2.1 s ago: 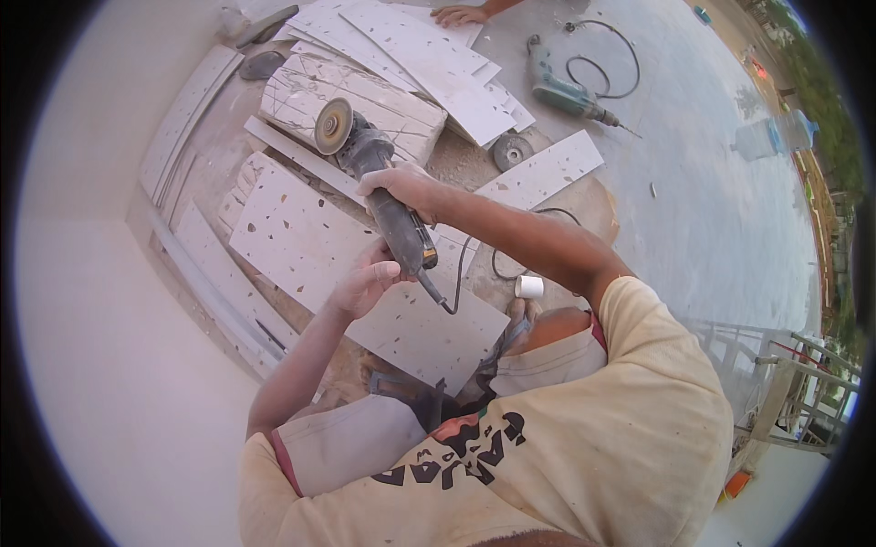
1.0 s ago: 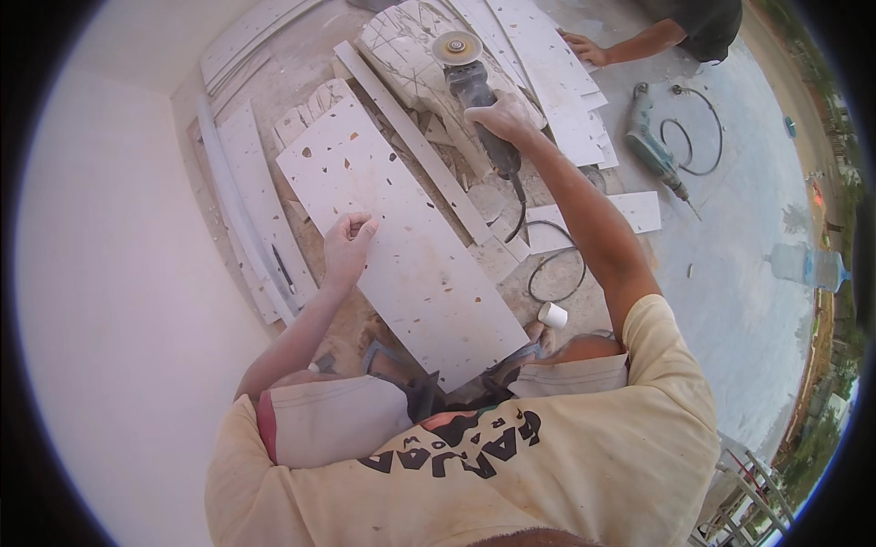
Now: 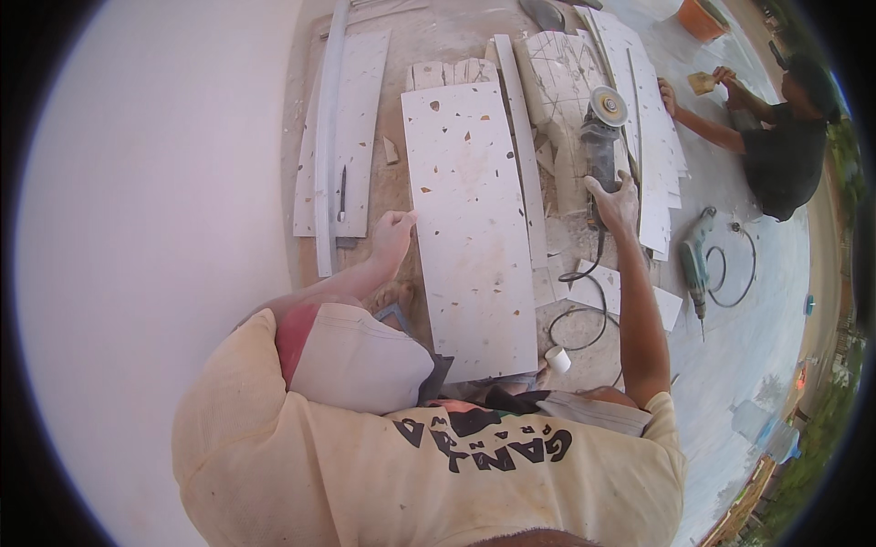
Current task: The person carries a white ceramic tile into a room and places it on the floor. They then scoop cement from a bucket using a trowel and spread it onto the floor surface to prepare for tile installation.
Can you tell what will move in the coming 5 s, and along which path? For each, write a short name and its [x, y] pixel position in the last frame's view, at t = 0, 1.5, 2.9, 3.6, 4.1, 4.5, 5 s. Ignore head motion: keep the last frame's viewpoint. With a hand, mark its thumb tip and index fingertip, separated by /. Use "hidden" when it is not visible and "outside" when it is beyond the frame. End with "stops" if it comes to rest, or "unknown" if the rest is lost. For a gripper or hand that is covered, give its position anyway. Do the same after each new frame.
white speckled ceramic tile: [471, 226] [510, 104] outside outside outside outside outside
angle grinder: [601, 150] [606, 168] stops
red tape measure with strap: hidden hidden [529, 431] [529, 431] [529, 431] [529, 431] [563, 415]
left hand: [414, 216]/[411, 223] [445, 124]/[452, 150] outside outside outside outside outside
right hand: [592, 180]/[624, 172] [640, 186]/[636, 215] outside [367, 184]/[359, 178] [360, 215]/[362, 200] [556, 385]/[548, 380] [580, 405]/[585, 381]

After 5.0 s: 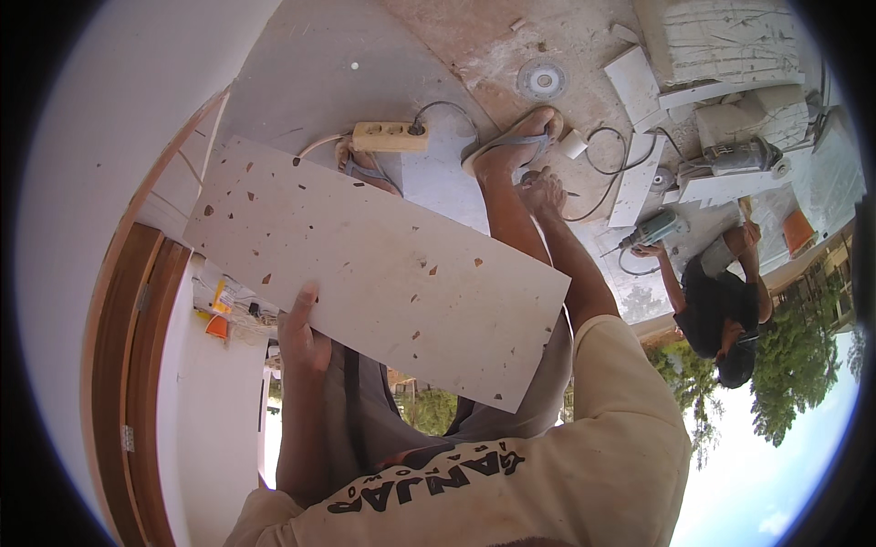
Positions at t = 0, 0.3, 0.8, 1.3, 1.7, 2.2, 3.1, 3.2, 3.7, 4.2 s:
white speckled ceramic tile: [372, 271] [343, 299] [264, 382] [154, 408] [94, 405] [64, 370] hidden hidden hidden [36, 290]
red tape measure with strap: [531, 183] [604, 256] [629, 457] hidden hidden hidden hidden hidden hidden hidden
left hand: [316, 293]/[309, 269] [294, 315]/[287, 295] [243, 397]/[239, 380] [158, 415]/[162, 403] [106, 413]/[110, 403] [73, 380]/[76, 375] unknown
right hand: [522, 187]/[542, 176] [585, 230]/[608, 229] [648, 337]/[660, 306] [532, 375]/[562, 353] [218, 319]/[249, 301] [34, 261]/[40, 245] unknown

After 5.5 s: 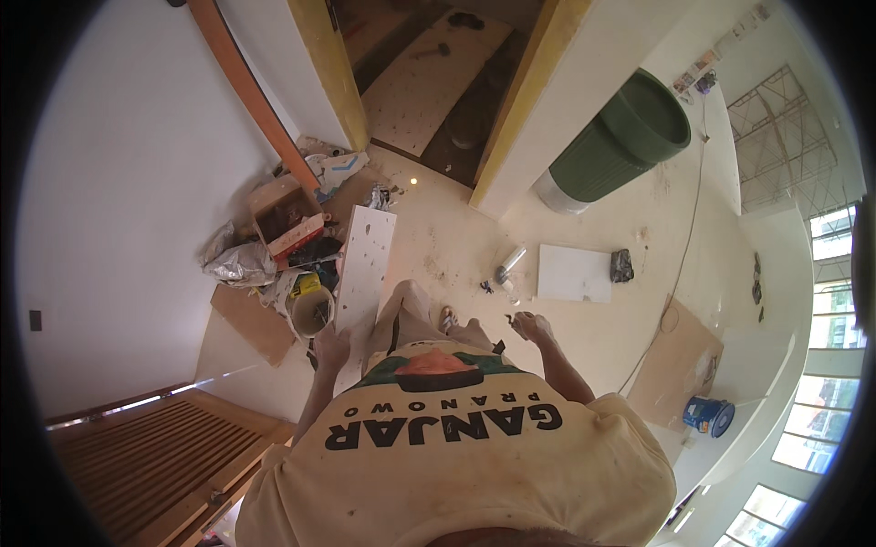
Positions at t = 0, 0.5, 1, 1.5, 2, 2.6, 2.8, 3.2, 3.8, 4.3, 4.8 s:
white speckled ceramic tile: [361, 284] [362, 182] [371, 114] [379, 91] [392, 64] [387, 46] [377, 43] [358, 32] [347, 0] outside outside
red tape measure with strap: [521, 321] [462, 142] [464, 89] hidden hidden [481, 26] [467, 15] outside outside outside outside
left hand: [346, 329]/[338, 321] [346, 217]/[341, 216] [356, 134]/[351, 137] [364, 108]/[359, 109] [377, 77]/[370, 80] [382, 54]/[375, 57] [374, 51]/[368, 55] [358, 37]/[354, 41] [343, 3]/[337, 7] outside outside
right hand: [518, 317]/[518, 324] [469, 186]/[475, 200] [468, 125]/[479, 138] [480, 91]/[486, 108] [492, 85]/[499, 101] [491, 57]/[501, 71] [479, 45]/[493, 55] [465, 27]/[475, 37] [454, 30]/[462, 39] [434, 10]/[441, 21] [396, 6]/[394, 18]

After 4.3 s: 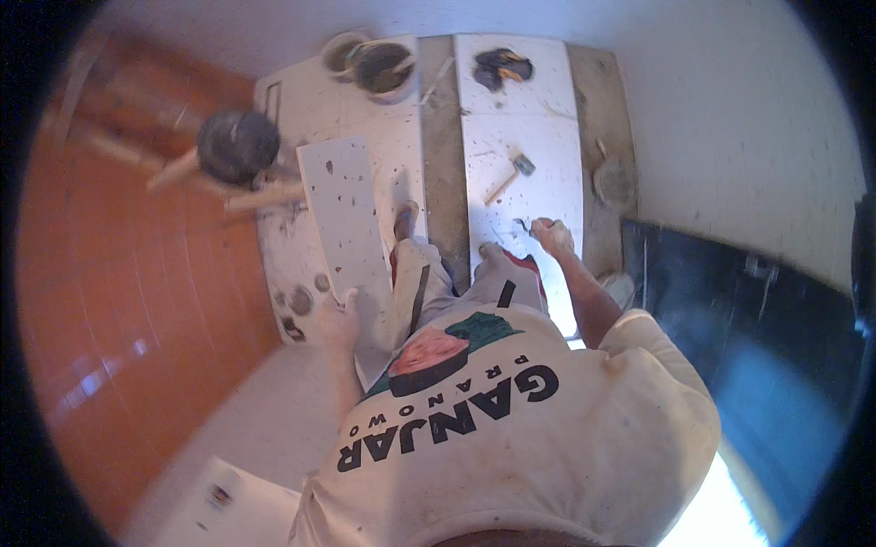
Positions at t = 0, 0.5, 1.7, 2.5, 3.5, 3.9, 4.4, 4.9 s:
white speckled ceramic tile: [349, 246] [358, 170] [403, 120] [382, 168] [386, 205] [378, 222] [381, 253] [386, 266]
red tape measure with strap: [541, 228] [501, 318] [468, 222] [502, 216] stops
red-handled chisel: [446, 322] [446, 322] [446, 322] [396, 310] hidden hidden hidden hidden
left hand: [353, 293]/[344, 286] [326, 193]/[328, 185] [380, 113]/[386, 102] [356, 154]/[366, 144] [380, 194]/[391, 187] [379, 217]/[390, 213] [382, 239]/[391, 234] [364, 191]/[369, 190]
right hand: [537, 226]/[551, 231] [505, 304]/[512, 318] [440, 217]/[456, 225] [385, 288]/[390, 287] [323, 282]/[332, 286] [364, 299]/[375, 309] [392, 295]/[403, 286] [387, 311]/[397, 302]

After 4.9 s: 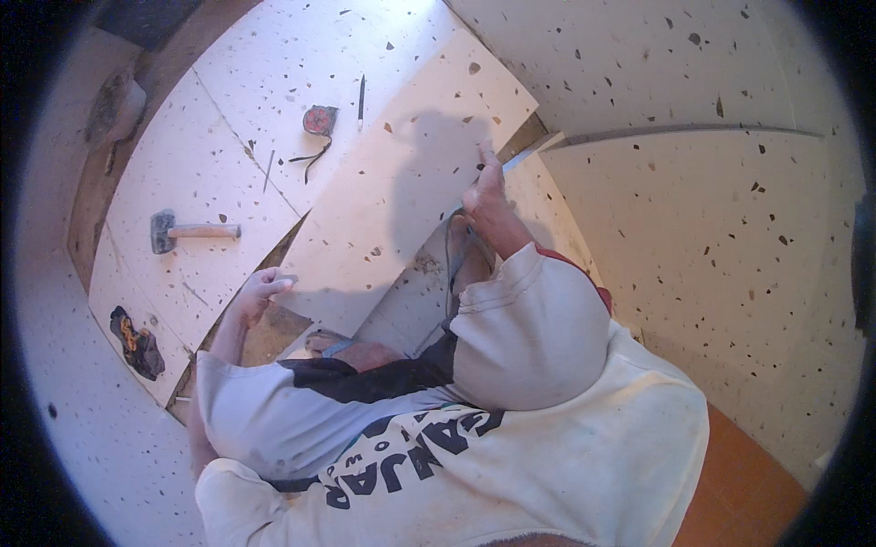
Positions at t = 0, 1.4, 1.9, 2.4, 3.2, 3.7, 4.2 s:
white speckled ceramic tile: [400, 178] [404, 154] [402, 153] [407, 154] [417, 151] stops
left hand: [290, 283]/[293, 276] [283, 193]/[289, 202] [290, 189]/[300, 202] [296, 207]/[305, 200] [299, 199]/[309, 196] [303, 193]/[315, 190] [305, 193]/[316, 191]
right hand: [486, 140]/[464, 134] [490, 131]/[478, 130] [443, 110]/[453, 89] [395, 118]/[405, 106] [396, 108]/[407, 101] [401, 103]/[412, 97] [408, 100]/[412, 98]

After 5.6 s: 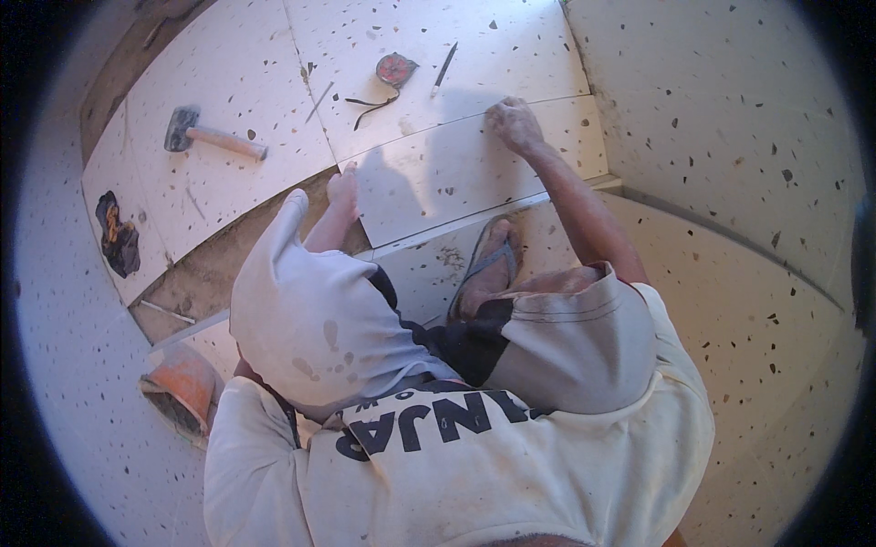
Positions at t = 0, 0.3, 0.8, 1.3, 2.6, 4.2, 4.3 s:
white speckled ceramic tile: [465, 167] [467, 167] [469, 165] [466, 168] [468, 155] [405, 44] [413, 52]
left hand: [351, 164]/[354, 173] [350, 162]/[356, 169] [347, 161]/[354, 171] [344, 155]/[350, 167] [318, 143]/[332, 159] [294, 97]/[300, 106] [296, 107]/[301, 119]
right hand: [492, 118]/[491, 113] [492, 119]/[490, 113] [511, 125]/[517, 107] [510, 120]/[519, 98] [536, 191]/[533, 185] [483, 61]/[479, 64] [485, 66]/[481, 68]

